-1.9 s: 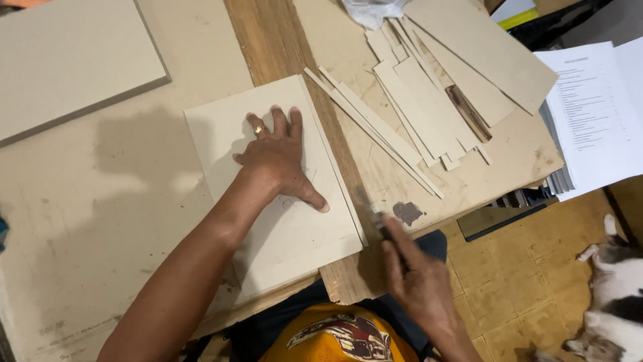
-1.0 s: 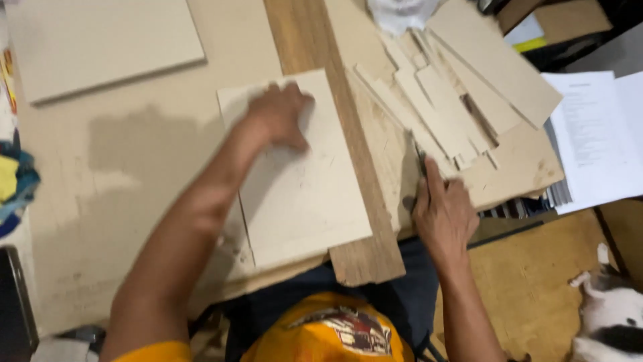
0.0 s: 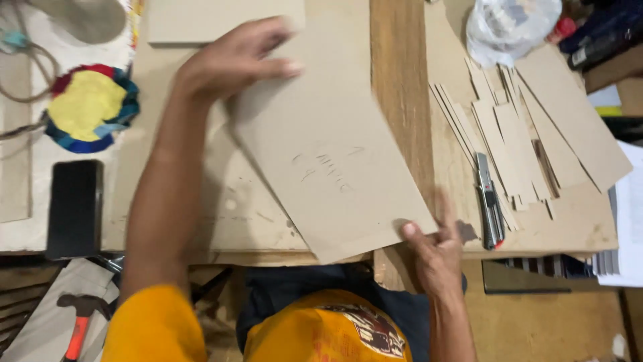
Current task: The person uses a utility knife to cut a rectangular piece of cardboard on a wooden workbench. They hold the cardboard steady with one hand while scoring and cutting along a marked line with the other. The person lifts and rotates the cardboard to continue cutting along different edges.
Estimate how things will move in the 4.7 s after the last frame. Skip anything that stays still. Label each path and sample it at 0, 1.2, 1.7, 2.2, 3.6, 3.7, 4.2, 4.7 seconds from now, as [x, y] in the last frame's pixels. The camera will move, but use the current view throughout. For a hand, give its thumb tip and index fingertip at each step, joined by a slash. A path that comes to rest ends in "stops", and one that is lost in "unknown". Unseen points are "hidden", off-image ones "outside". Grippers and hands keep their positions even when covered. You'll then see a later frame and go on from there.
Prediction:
cardboard sheets marked SAMPLE E-4: [327, 161] [296, 147] [300, 112] [302, 97] [284, 139] [285, 141] [337, 171] [354, 181]
left hand: [301, 67]/[290, 55] [211, 178]/[207, 117] [245, 161]/[241, 126] [249, 141]/[244, 119] [255, 164]/[199, 110] [256, 168]/[202, 115] [307, 203]/[248, 140] [316, 221]/[265, 162]
right hand: [406, 224]/[439, 189] [378, 145]/[381, 127] [357, 169]/[372, 136] [341, 153]/[340, 158] [327, 180]/[333, 159] [330, 183]/[333, 164] [377, 203]/[367, 175] [396, 206]/[385, 182]

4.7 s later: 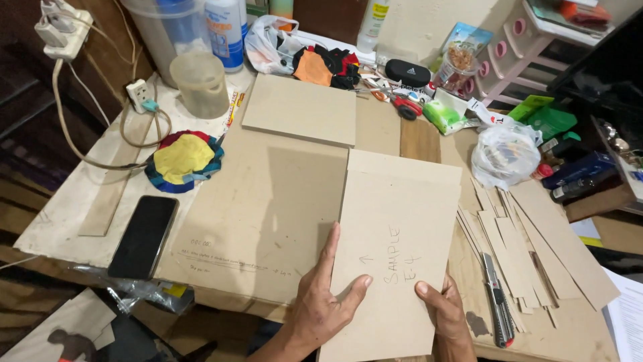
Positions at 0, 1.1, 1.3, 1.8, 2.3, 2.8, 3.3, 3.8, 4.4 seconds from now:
cardboard sheets marked SAMPLE E-4: [392, 256] [375, 204] [376, 201] [366, 195] [351, 183] [365, 186] [367, 191] [371, 198] [366, 258]
left hand: [366, 280]/[335, 226] [345, 199]/[330, 171] [344, 199]/[330, 169] [331, 207]/[319, 179] [312, 207]/[308, 185] [343, 187]/[312, 149] [342, 192]/[315, 161] [345, 197]/[328, 171] [364, 231]/[372, 223]
right hand: [420, 287]/[410, 266] [400, 219]/[401, 212] [401, 222]/[404, 215] [392, 237]/[397, 239] [374, 232]/[380, 239] [388, 219]/[400, 223] [395, 222]/[391, 209] [378, 231]/[387, 226] [336, 323]/[333, 319]

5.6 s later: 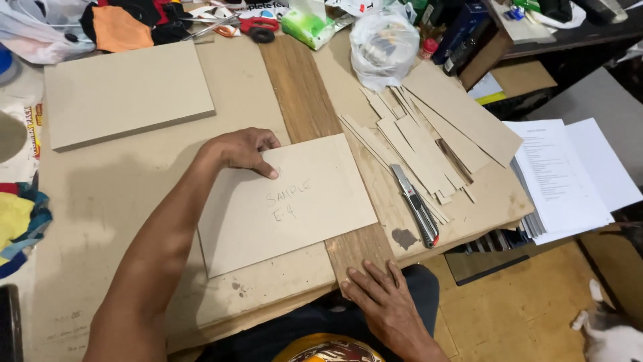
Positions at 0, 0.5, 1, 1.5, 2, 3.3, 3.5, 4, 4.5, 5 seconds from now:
utility knife: [415, 206] [415, 206] [415, 206] [415, 206] [415, 206] [415, 206] [415, 206] [404, 198] [423, 178] [366, 174]
left hand: [274, 176]/[276, 153] [276, 178]/[279, 153] [236, 158]/[231, 129] [210, 303]/[191, 270] [181, 231]/[170, 204] [296, 194]/[310, 162] [318, 195]/[312, 160] [344, 212]/[317, 152] [343, 218]/[318, 159] [337, 213]/[320, 153]
right hand: [368, 300]/[342, 281] [297, 219]/[300, 187] [297, 222]/[301, 187] [297, 220]/[308, 186] [297, 220]/[308, 184] [299, 218]/[298, 184] [358, 202]/[353, 192] [406, 210]/[414, 193] [421, 193]/[416, 186] [367, 184]/[371, 160]

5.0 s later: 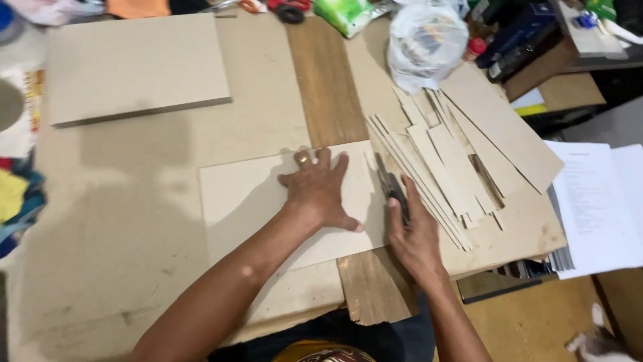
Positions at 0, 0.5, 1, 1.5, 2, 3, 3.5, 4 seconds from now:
utility knife: [392, 191] [374, 172] [367, 168] [381, 209] [397, 274] [393, 199] [373, 170] [371, 170]
left hand: [354, 229]/[342, 159] [354, 232]/[342, 160] [357, 237]/[343, 161] [360, 238]/[342, 160] [367, 240]/[346, 154] [369, 241]/[345, 158] [364, 242]/[345, 160] [361, 241]/[344, 161]
right hand: [392, 201]/[398, 175] [377, 181]/[377, 160] [373, 180]/[371, 158] [387, 229]/[386, 202] [399, 305]/[401, 267] [393, 223]/[399, 196] [376, 187]/[375, 164] [375, 184]/[372, 163]

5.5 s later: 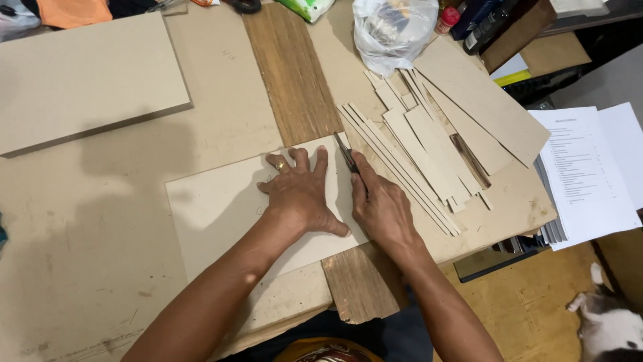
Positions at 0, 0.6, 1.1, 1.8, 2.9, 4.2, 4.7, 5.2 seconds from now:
utility knife: [351, 163] [353, 177] [387, 274] [353, 168] [383, 255] [347, 165] [348, 170] [381, 266]
right hand: [357, 178]/[353, 153] [355, 190]/[351, 167] [392, 305]/[391, 264] [361, 188]/[358, 162] [388, 282]/[386, 247] [353, 181]/[350, 155] [350, 186]/[347, 161] [389, 298]/[387, 258]

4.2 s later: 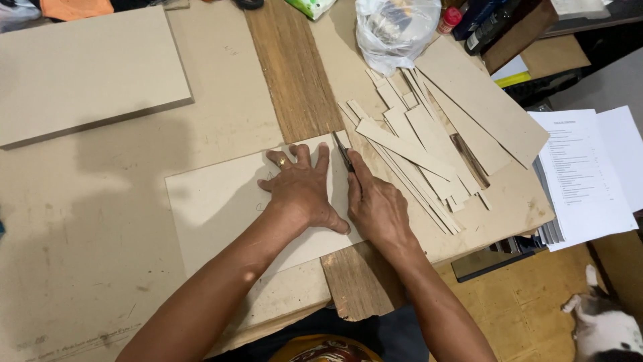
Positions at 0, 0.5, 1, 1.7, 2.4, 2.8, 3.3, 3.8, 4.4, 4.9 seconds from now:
utility knife: [348, 162] [348, 168] [379, 264] [360, 174] [347, 161] [378, 243] [397, 275] [355, 169] [346, 162] [379, 257]
right hand: [353, 178]/[350, 153] [351, 183]/[347, 159] [387, 296]/[385, 255] [366, 196]/[363, 169] [351, 174]/[346, 150] [384, 270]/[382, 236] [402, 301]/[400, 261] [360, 186]/[357, 160] [349, 174]/[346, 148] [385, 283]/[383, 246]

